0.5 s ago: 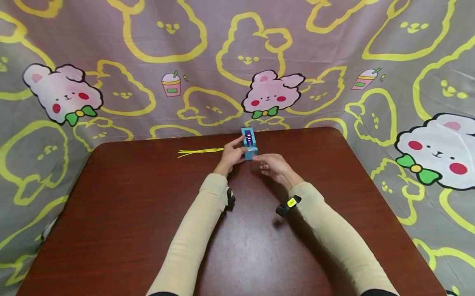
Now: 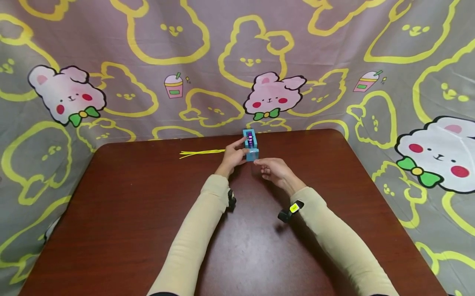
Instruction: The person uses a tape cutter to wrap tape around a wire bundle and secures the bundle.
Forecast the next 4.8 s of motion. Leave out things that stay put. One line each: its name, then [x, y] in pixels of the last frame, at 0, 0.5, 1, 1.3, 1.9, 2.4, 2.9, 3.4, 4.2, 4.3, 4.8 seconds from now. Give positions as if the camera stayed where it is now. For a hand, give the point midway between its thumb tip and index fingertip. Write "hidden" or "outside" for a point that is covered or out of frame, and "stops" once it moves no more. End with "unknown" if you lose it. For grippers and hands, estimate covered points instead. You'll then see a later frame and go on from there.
strip of clear tape: [254, 155] [255, 157] [255, 157] [256, 158] [257, 160] [257, 161] [257, 163] [258, 165] [258, 168] stops
right hand: [255, 162] [256, 163] [257, 165] [258, 166] [259, 169] [260, 172] [260, 175] [261, 178] [262, 185] [262, 186] [265, 191]

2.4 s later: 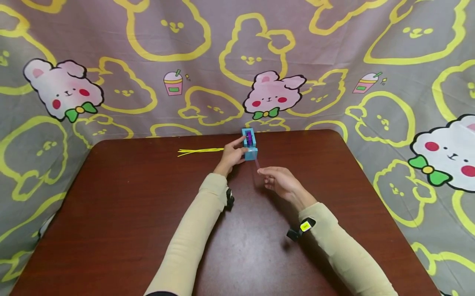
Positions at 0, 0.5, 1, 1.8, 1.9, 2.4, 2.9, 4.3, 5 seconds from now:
strip of clear tape: [256, 160] [256, 162] [257, 164] [257, 167] [258, 167] [259, 169] [259, 171] stops
left hand: [246, 142] [246, 142] [246, 142] [246, 142] [246, 142] [247, 142] [246, 142] [246, 141] [205, 144]
right hand: [259, 171] [260, 174] [261, 177] [261, 184] [261, 185] [264, 190] [264, 193] [262, 198] [262, 198]

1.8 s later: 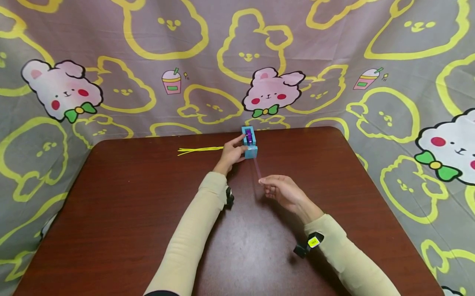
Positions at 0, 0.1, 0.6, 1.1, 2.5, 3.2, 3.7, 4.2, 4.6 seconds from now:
left hand: [246, 140] [246, 140] [246, 140] [246, 140] [246, 140] [205, 143] [195, 147] [196, 149] [197, 152]
right hand: [261, 182] [261, 183] [264, 188] [263, 191] [262, 196] stops

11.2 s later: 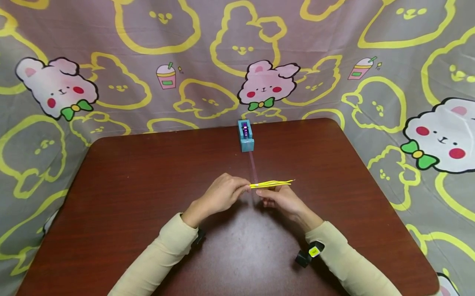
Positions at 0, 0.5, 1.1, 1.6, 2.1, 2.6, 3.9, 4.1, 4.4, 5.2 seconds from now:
right hand: [257, 191] [255, 189] [261, 182] [267, 190] [266, 192] [266, 194] [268, 184] [269, 182] [264, 190] [262, 185]

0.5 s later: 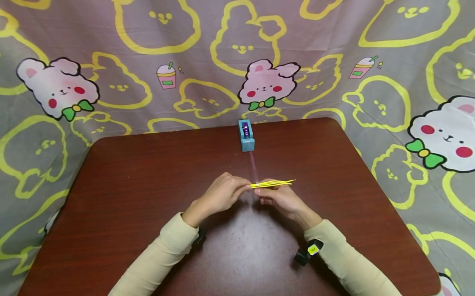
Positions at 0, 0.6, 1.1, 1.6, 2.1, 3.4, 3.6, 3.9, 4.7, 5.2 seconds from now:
right hand: [256, 189] [261, 181] [267, 190] [267, 192] [266, 193] [268, 184] [269, 182] [264, 189] [263, 185] [264, 189]

